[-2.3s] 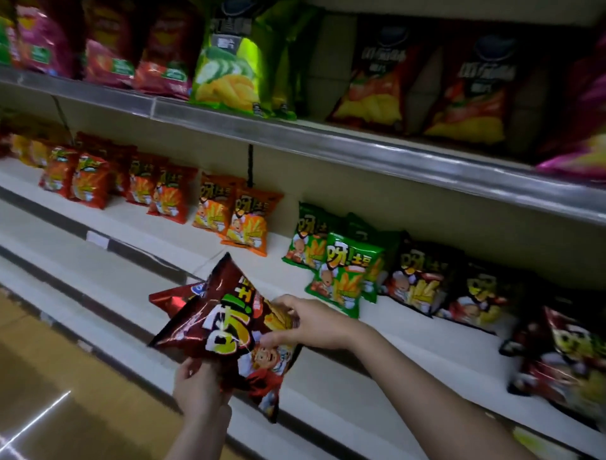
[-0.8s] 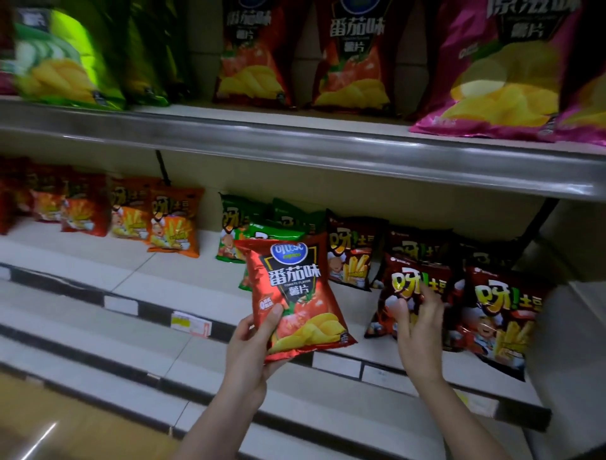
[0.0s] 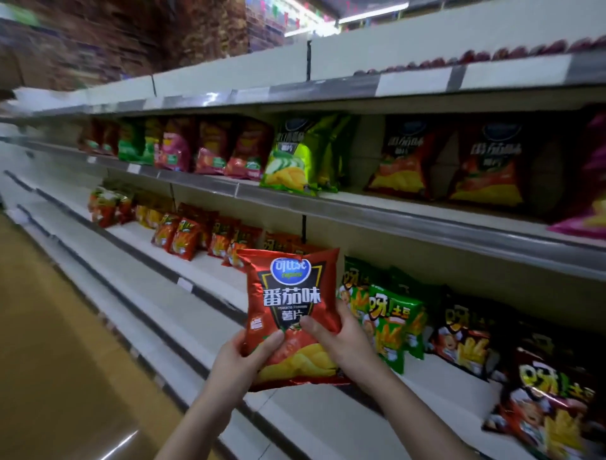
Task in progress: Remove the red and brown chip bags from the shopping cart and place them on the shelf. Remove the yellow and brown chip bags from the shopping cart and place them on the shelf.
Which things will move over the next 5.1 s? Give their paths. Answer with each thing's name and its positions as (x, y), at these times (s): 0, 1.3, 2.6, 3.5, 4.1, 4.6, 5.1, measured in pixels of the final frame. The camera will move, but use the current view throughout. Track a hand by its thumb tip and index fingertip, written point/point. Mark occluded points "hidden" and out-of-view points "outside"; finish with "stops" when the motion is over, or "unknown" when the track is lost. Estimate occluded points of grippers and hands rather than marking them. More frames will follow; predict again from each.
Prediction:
red tomato chip bag: (292, 318) (507, 160) hidden hidden hidden hidden hidden
left hand: (283, 334)/(280, 330) (471, 179)/(451, 188) outside unknown
right hand: (300, 321)/(310, 297) (508, 158)/(537, 160) outside outside unknown

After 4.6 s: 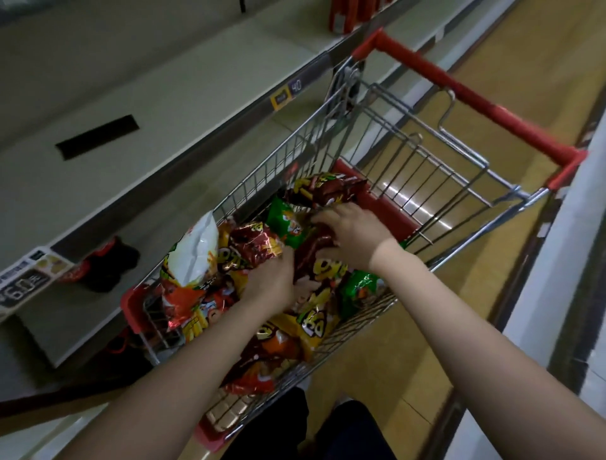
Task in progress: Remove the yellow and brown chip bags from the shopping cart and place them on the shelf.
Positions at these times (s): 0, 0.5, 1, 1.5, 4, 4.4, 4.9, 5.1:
brown potato stick bag: (320, 256) (359, 232) (379, 245) (368, 249) hidden hidden hidden hidden
yellow potato stick bag: (311, 321) (311, 321) (309, 316) (316, 282) hidden hidden hidden hidden
left hand: (320, 280)/(293, 252) (324, 242)/(337, 262) (313, 316)/(312, 333) (335, 306)/(302, 299) unknown
right hand: (316, 252)/(310, 214) (360, 237)/(377, 228) (378, 245)/(396, 246) (367, 252)/(389, 245) unknown

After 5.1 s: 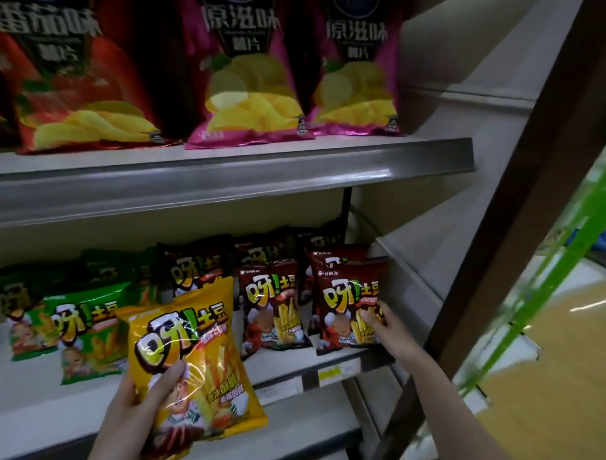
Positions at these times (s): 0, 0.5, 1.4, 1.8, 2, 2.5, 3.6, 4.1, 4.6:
yellow potato stick bag: (192, 368) (241, 352) (172, 342) (35, 414) outside hidden hidden hidden hidden
left hand: (190, 352)/(172, 337) (242, 345)/(221, 326) (167, 337)/(158, 317) (48, 400)/(41, 378) outside unknown
right hand: (359, 309)/(361, 300) (361, 315)/(361, 304) (221, 303)/(225, 279) (77, 377)/(96, 354) outside unknown

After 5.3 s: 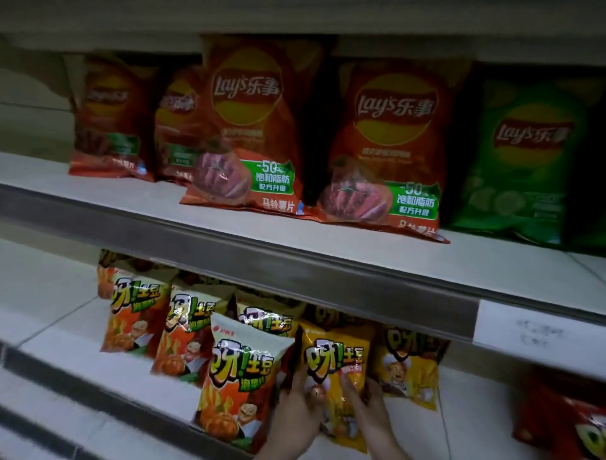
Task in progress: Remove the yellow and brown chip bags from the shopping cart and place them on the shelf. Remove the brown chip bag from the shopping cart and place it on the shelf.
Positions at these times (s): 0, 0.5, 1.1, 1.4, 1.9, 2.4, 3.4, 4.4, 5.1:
yellow potato stick bag: (333, 379) (324, 390) hidden hidden hidden hidden hidden hidden hidden
left hand: (327, 386)/(309, 353) (419, 420)/(433, 426) unknown
right hand: (337, 371)/(349, 371) outside unknown

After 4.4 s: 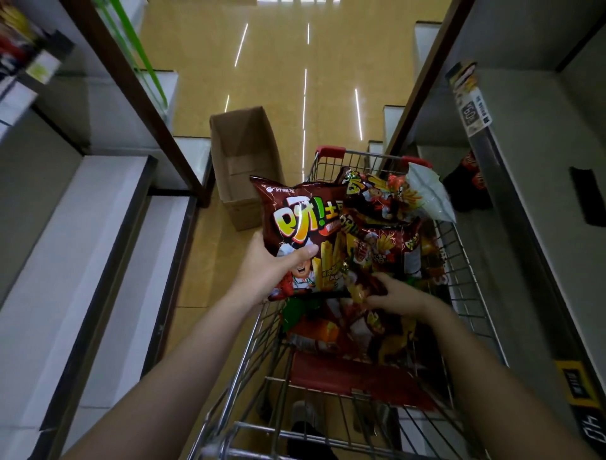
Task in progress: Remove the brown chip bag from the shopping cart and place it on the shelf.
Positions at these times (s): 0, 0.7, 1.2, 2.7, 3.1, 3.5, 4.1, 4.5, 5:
brown potato stick bag: outside outside outside outside outside outside outside (10, 21) (6, 25)
brown potato stick bag: (305, 237) outside outside outside outside outside outside outside outside
brown potato stick bag: (377, 318) outside hidden outside outside outside outside stops
left hand: (311, 251)/(285, 234) (10, 312)/outside outside outside outside outside outside outside outside
right hand: (363, 300)/(366, 277) (17, 224)/(69, 259) unknown

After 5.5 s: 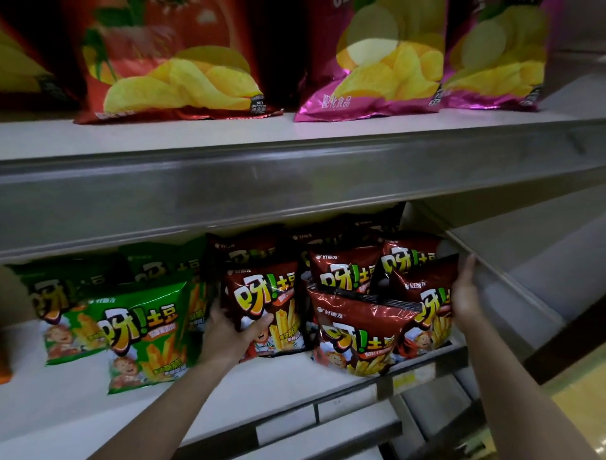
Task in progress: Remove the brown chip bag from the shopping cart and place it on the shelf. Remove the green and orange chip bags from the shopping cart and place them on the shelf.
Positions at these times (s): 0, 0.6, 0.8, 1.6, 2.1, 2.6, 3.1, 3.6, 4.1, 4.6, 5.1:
brown potato stick bag: (426, 308) (430, 308) (428, 308) (414, 310) (414, 310) hidden hidden hidden hidden hidden hidden
brown potato stick bag: (263, 308) (258, 324) (258, 324) (227, 302) (204, 340) hidden hidden hidden hidden hidden hidden
brown potato stick bag: (360, 332) (354, 326) (351, 328) (334, 333) (334, 333) hidden hidden hidden hidden hidden hidden
left hand: (277, 313)/(235, 290) (350, 331)/(323, 306) (353, 327)/(319, 310) (251, 331)/(224, 310) outside unknown
right hand: (470, 248)/(434, 269) (420, 303)/(466, 291) (420, 301)/(461, 293) (245, 356)/(266, 309) outside unknown

